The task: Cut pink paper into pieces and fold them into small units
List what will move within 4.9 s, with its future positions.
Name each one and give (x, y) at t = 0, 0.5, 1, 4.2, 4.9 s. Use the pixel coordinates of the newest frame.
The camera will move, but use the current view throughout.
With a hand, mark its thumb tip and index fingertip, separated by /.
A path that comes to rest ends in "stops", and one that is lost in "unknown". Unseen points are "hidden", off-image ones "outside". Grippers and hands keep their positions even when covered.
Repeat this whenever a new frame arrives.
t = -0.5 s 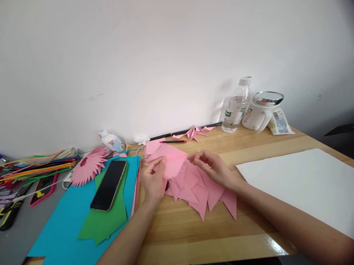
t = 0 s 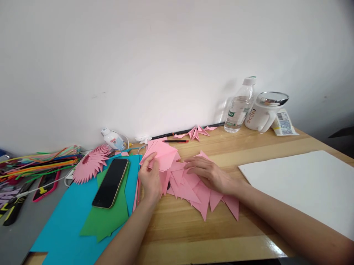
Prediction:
stack of nested folded pink papers: (161, 157) (165, 156) hidden (179, 167) (177, 171)
folded pink paper triangle: hidden hidden hidden (186, 166) (187, 174)
right hand: (200, 172)/(187, 177) (208, 155)/(204, 152) (202, 176)/(201, 159) (187, 173)/(192, 174) (193, 173)/(202, 175)

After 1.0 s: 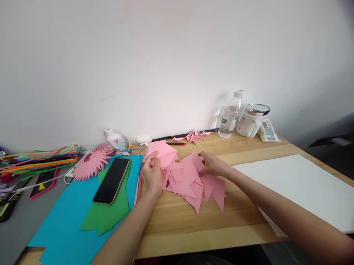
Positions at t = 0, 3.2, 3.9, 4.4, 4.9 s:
folded pink paper triangle: hidden (185, 163) (186, 169) (182, 170) (186, 170)
right hand: (198, 174)/(197, 159) (186, 169)/(190, 170) (191, 168)/(199, 170) (187, 166)/(191, 170) (187, 164)/(198, 169)

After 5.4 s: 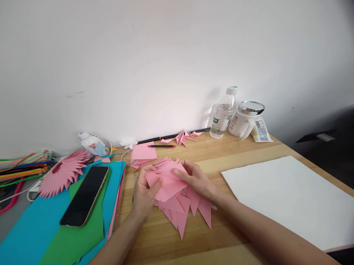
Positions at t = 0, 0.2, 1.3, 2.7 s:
stack of nested folded pink papers: (167, 179) (169, 177) hidden (175, 182)
folded pink paper triangle: hidden hidden (182, 174) (180, 187)
left hand: (164, 178)/(159, 173) (165, 180)/(167, 178) unknown
right hand: (175, 170)/(180, 173) (175, 166)/(179, 173) (187, 166)/(184, 165) (184, 175)/(193, 181)

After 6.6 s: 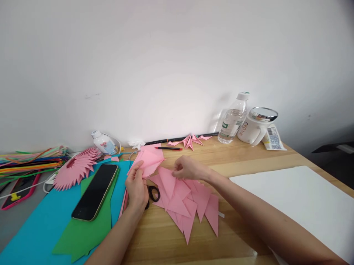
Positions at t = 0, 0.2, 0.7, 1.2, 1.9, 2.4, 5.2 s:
stack of nested folded pink papers: (149, 160) (152, 163) (160, 168) (160, 171) (157, 167) (155, 164) hidden
folded pink paper triangle: (168, 180) (179, 167) (164, 163) hidden hidden hidden hidden
folded pink paper triangle: hidden hidden hidden hidden (185, 175) (186, 176) (190, 143)
right hand: (177, 174)/(180, 176) (187, 160)/(184, 159) (174, 164)/(169, 165) (166, 172)/(171, 176) (188, 166)/(186, 164) (187, 170)/(183, 167) (195, 135)/(190, 135)

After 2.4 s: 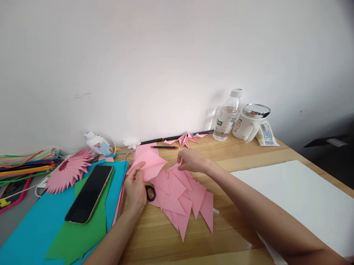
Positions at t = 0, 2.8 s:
folded pink paper triangle: (181, 175) (185, 142)
right hand: (182, 169)/(179, 166) (189, 133)/(184, 134)

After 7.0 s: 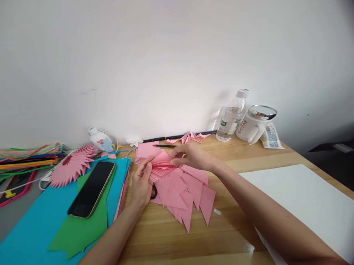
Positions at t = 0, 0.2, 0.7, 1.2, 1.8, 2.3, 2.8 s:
left hand: (153, 163)/(153, 157) (153, 164)/(154, 157) (153, 164)/(152, 157) (156, 169)/(151, 158) (156, 167)/(156, 159) (159, 171)/(161, 165) (153, 167)/(152, 162)
right hand: (172, 163)/(175, 166) (173, 161)/(176, 164) (178, 160)/(172, 166) (173, 166)/(168, 162) (171, 172)/(172, 166) (169, 165)/(169, 156) unknown

